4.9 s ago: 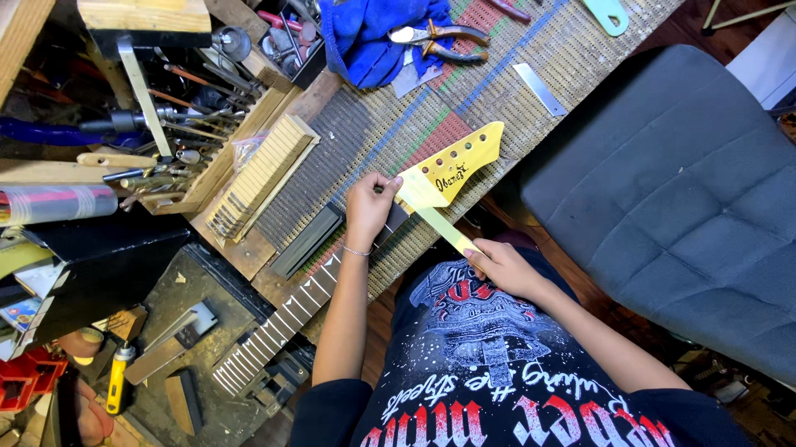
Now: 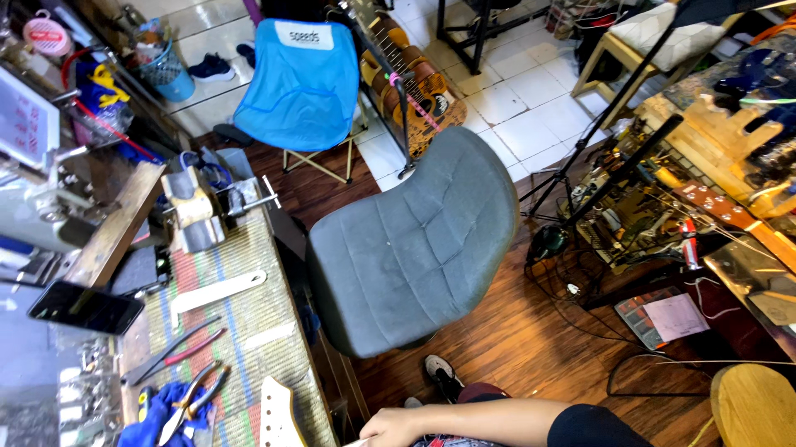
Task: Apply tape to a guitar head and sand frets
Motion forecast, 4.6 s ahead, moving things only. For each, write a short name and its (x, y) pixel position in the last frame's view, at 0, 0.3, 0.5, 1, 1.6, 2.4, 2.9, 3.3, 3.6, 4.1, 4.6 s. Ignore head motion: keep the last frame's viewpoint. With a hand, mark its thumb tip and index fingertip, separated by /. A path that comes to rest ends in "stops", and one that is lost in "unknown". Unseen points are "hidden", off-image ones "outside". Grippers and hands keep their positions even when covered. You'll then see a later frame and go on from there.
yellow masking tape roll: (359, 443) outside outside outside outside outside outside outside outside (218, 433) (375, 326)
flat metal blade: (270, 335) (270, 335) (270, 335) (267, 344) (264, 348) outside outside outside (258, 350) (277, 344) (277, 344)
left hand: (109, 395)/(134, 385) outside outside outside outside outside outside outside outside (205, 441)/(200, 441) (352, 325)/(349, 317)
right hand: (364, 446)/(379, 446) outside outside (285, 347)/(282, 338) (284, 348)/(278, 339) (274, 432)/(264, 432) outside (289, 432)/(281, 435) (279, 342)/(272, 334) (346, 327)/(342, 323) (400, 328)/(392, 315)

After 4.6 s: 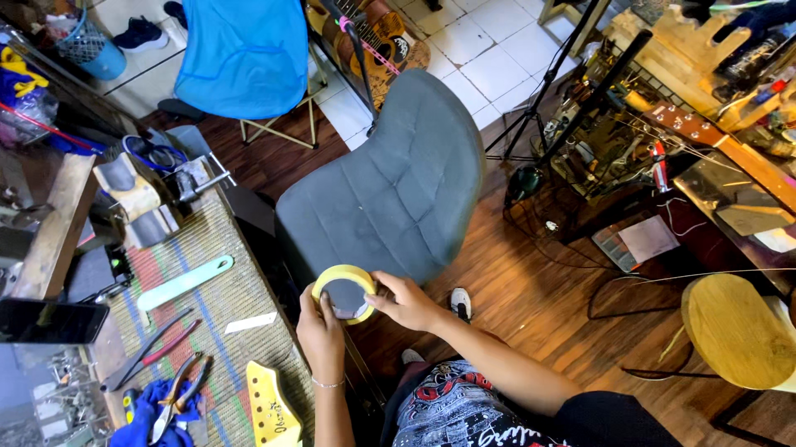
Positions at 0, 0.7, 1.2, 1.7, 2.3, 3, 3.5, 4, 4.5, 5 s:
yellow masking tape roll: (345, 294) (549, 99) (479, 64) (427, 33) outside outside outside outside outside outside
left hand: (321, 297)/(318, 289) (513, 116)/(510, 109) (471, 80)/(465, 78) (419, 45)/(416, 45) outside outside outside outside stops
right hand: (369, 294)/(361, 281) (581, 93)/(560, 82) outside outside outside outside outside outside outside outside

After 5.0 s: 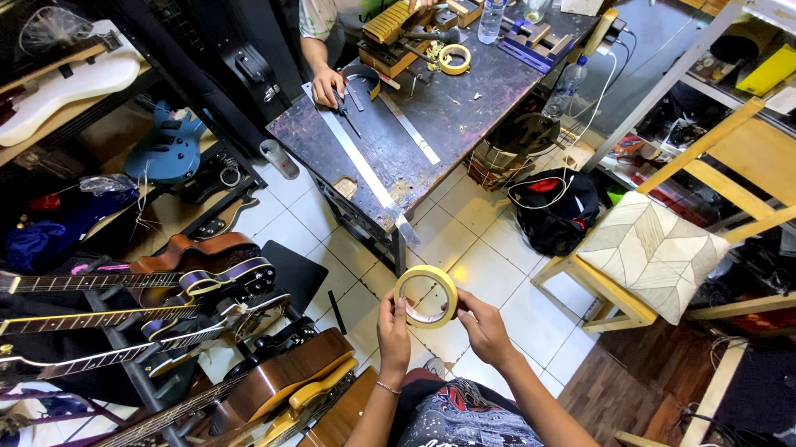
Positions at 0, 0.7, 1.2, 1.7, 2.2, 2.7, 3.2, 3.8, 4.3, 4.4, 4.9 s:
yellow masking tape roll: (425, 296) (496, 394) outside outside outside outside outside outside outside outside outside
left hand: (399, 300)/(405, 290) (475, 416)/(467, 391) outside outside outside outside outside outside outside outside outside
right hand: (459, 310)/(448, 290) (521, 417)/(515, 386) outside outside outside outside outside outside outside outside outside

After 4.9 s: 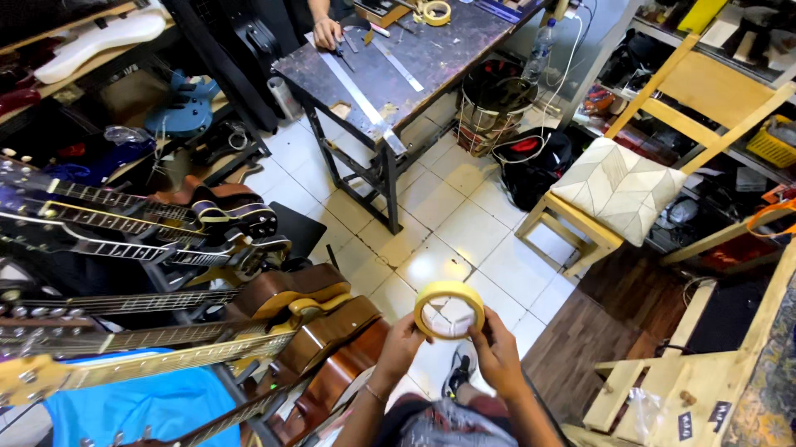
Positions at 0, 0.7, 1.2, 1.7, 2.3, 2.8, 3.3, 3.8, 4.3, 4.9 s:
yellow masking tape roll: (449, 310) (527, 196) (532, 122) (493, 107) (473, 107) (471, 104) (465, 96) (467, 94) (477, 161) (461, 231)
left hand: (431, 327)/(434, 329) (500, 208)/(506, 213) (476, 122)/(471, 121) (474, 121)/(483, 125) (456, 123)/(462, 123) (452, 117)/(459, 113) (451, 110)/(455, 106) (451, 104)/(455, 104) (472, 177)/(470, 176) (448, 260)/(446, 252)
right hand: (472, 327)/(471, 306) (551, 203)/(547, 193) (550, 134)/(549, 126) (509, 112)/(509, 106) (488, 112)/(488, 106) (486, 110)/(487, 103) (479, 103)/(483, 97) (480, 101)/(482, 95) (498, 167)/(491, 159) (487, 233)/(476, 222)

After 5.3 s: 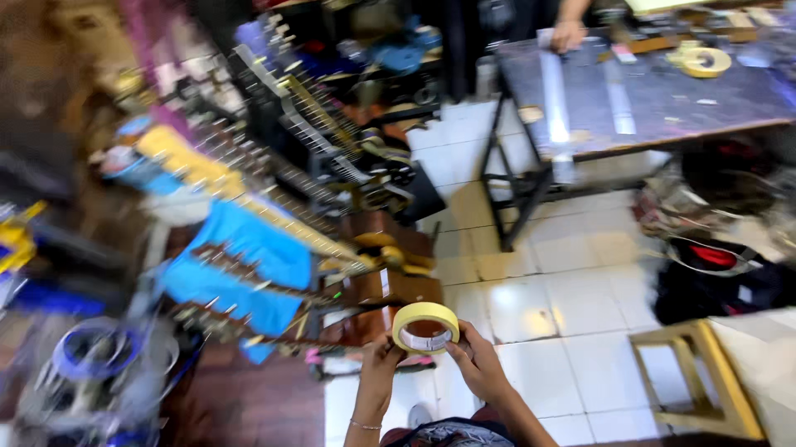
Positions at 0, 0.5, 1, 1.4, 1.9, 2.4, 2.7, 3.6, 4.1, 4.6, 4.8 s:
yellow masking tape roll: (425, 328) (304, 396) outside outside outside outside outside hidden hidden hidden hidden
left hand: (408, 343)/(410, 334) (269, 443)/(270, 431) outside outside outside outside outside unknown
right hand: (447, 344)/(443, 324) (329, 394)/(321, 378) outside outside outside outside outside unknown

